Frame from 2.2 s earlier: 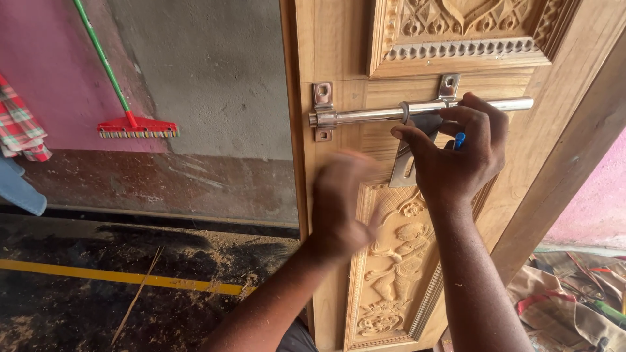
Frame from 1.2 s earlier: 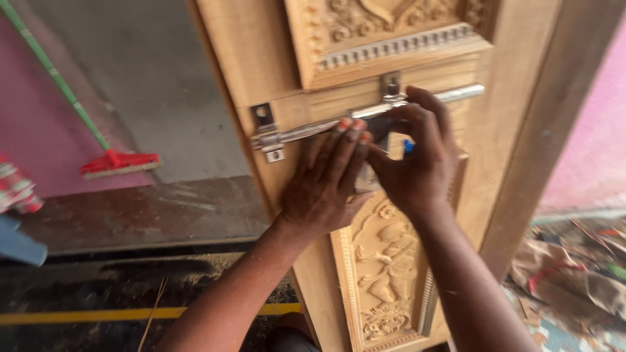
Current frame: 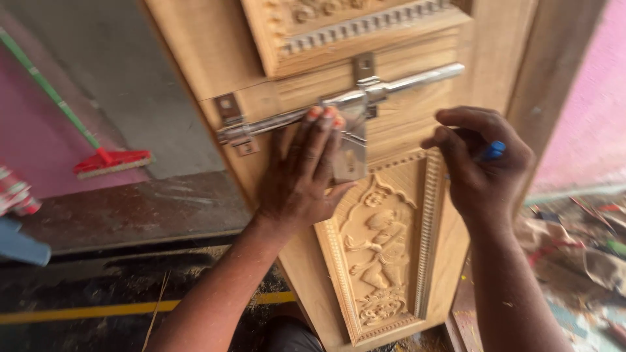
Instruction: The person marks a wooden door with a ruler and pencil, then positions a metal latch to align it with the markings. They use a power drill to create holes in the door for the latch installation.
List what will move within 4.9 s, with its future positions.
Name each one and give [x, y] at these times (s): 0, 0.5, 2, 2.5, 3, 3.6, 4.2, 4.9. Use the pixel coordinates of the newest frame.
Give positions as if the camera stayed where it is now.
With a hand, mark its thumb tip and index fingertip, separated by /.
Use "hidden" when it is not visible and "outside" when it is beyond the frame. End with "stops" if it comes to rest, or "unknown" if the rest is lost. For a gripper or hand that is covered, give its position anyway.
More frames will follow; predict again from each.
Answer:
blue ballpoint pen: [494, 151] [455, 147] [270, 155] [464, 136] [490, 138] [478, 129] [476, 116] [442, 94]
left hand: [358, 186]/[334, 124] [354, 186]/[335, 124] [345, 172]/[335, 130] [356, 186]/[336, 122] [354, 186]/[336, 122] stops
right hand: [441, 130]/[447, 120] [407, 132]/[416, 123] [253, 137]/[234, 113] [410, 105]/[407, 107] [464, 105]/[438, 121] [455, 94]/[433, 103] [496, 103]/[466, 114] [431, 88]/[431, 80]

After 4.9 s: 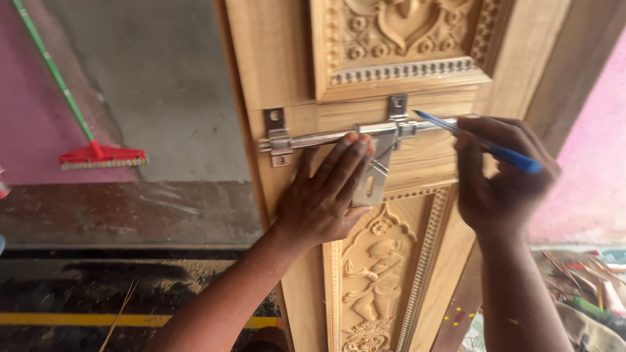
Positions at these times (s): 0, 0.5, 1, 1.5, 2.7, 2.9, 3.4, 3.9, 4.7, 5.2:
steel sliding door latch: [378, 134] [377, 139] [378, 139] [380, 141] [379, 139] [378, 140] [378, 139] [377, 140] [319, 142] [302, 144]
blue ballpoint pen: [479, 143] [450, 135] [490, 163] [438, 184] [436, 188] [439, 186] [443, 185] [441, 186] [349, 144] [311, 148]
right hand: [470, 136]/[471, 130] [438, 124]/[438, 119] [456, 135]/[452, 138] [430, 172]/[429, 167] [426, 176]/[426, 169] [429, 172]/[428, 167] [431, 175]/[432, 167] [430, 173]/[430, 166] [340, 140]/[333, 123] [300, 141]/[293, 135]

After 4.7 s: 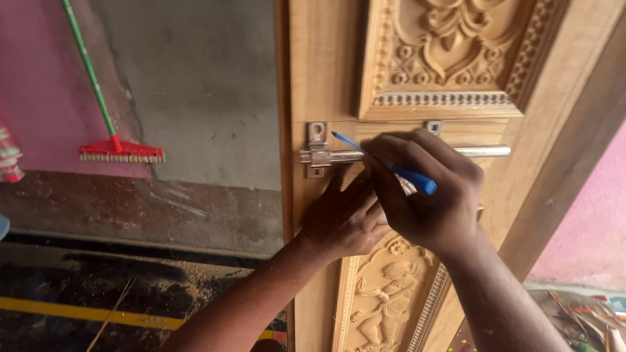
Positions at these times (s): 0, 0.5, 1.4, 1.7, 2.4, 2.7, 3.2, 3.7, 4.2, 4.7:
steel sliding door latch: [342, 157] [327, 157] [403, 158] [406, 159] [409, 159] [409, 161] [418, 158] [421, 163] [389, 156] [365, 157]
blue ballpoint pen: [385, 163] [345, 163] [341, 207] [343, 209] [338, 217] [541, 228] [458, 185] [472, 188] [437, 184] [411, 184]
left hand: [392, 228]/[394, 179] [397, 229]/[389, 170] [395, 217]/[393, 171] [394, 213]/[394, 171] [398, 221]/[394, 169] [389, 217]/[400, 173] [400, 230]/[411, 173] [330, 164]/[300, 126] [333, 162]/[308, 130] [335, 164]/[318, 140]
right hand: [375, 159]/[372, 142] [334, 156]/[329, 149] [329, 205]/[329, 198] [330, 208]/[330, 201] [327, 211]/[326, 204] [502, 199]/[479, 200] [422, 185]/[431, 178] [429, 183]/[429, 177] [394, 182]/[396, 177] [370, 183]/[373, 178]

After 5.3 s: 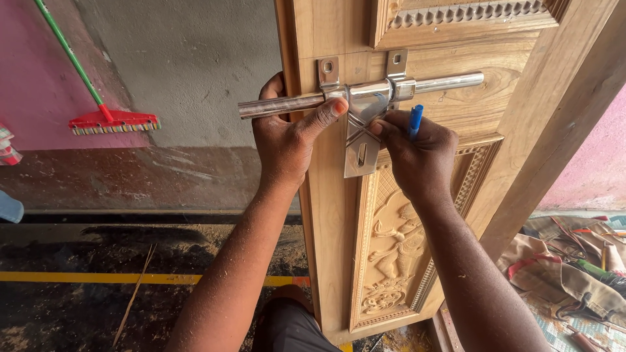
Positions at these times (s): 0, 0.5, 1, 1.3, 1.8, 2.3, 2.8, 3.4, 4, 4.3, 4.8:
steel sliding door latch: [368, 98] [366, 99] [366, 97] [364, 98] [355, 97] [354, 102] [350, 104] [349, 104] [350, 104] [348, 102] [352, 94]
blue ballpoint pen: [415, 120] [413, 123] [414, 122] [411, 122] [390, 112] [417, 120] [456, 116] [467, 115] [468, 116] [490, 114] [510, 118]
left hand: [339, 104]/[310, 77] [337, 105]/[315, 82] [339, 110]/[314, 79] [369, 127]/[298, 70] [363, 119]/[307, 76] [361, 119]/[310, 77] [360, 121]/[312, 77] [356, 123]/[308, 82] [357, 121]/[310, 79] [355, 118]/[309, 79] [359, 113]/[312, 68]
right hand: [376, 124]/[380, 119] [374, 125]/[378, 120] [373, 123]/[376, 122] [369, 123]/[373, 123] [394, 96]/[387, 79] [421, 96]/[415, 77] [430, 99]/[443, 78] [431, 104]/[448, 80] [431, 105]/[449, 78] [448, 105]/[470, 74] [460, 108]/[483, 85]

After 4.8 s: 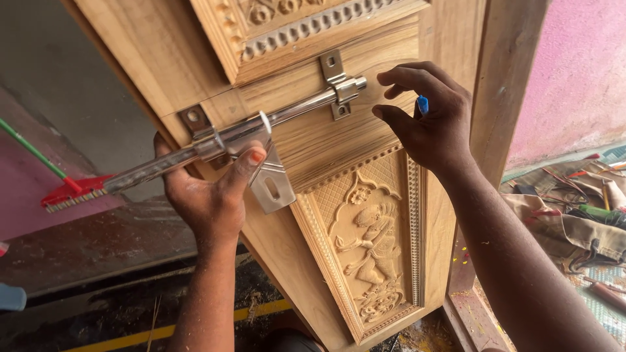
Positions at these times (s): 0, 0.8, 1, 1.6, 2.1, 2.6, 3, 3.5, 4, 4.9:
steel sliding door latch: [245, 134] [252, 126] [252, 128] [254, 128] [251, 125] [246, 124] [248, 124] [268, 164] outside outside
blue ballpoint pen: [423, 105] [368, 144] [364, 152] [329, 166] [400, 156] [280, 109] [353, 59] [349, 108] outside outside
left hand: [254, 154]/[193, 120] [257, 147]/[193, 117] [259, 148]/[189, 116] [262, 145]/[194, 118] [259, 143]/[192, 119] [257, 147]/[183, 115] [253, 146]/[171, 117] [279, 184]/[171, 171] outside/[405, 341] [318, 297]/[297, 294]
right hand: [372, 107]/[383, 78] [319, 146]/[348, 110] [312, 158]/[351, 107] [287, 178]/[307, 138] [369, 117]/[338, 128] [235, 110]/[228, 100] [336, 74]/[324, 64] [346, 127]/[337, 126] outside/[436, 343] outside

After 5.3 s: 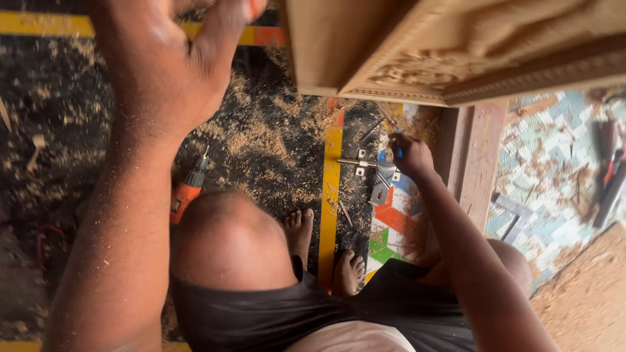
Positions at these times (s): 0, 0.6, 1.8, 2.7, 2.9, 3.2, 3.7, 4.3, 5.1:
orange power drill: [188, 192] [188, 192] [204, 211] outside outside outside outside outside hidden
left hand: [236, 38]/[217, 24] [273, 186]/[272, 188] [244, 176]/[233, 174] outside outside outside outside outside unknown
right hand: [394, 145]/[393, 140] [385, 109]/[406, 96] [355, 130]/[335, 107] unknown

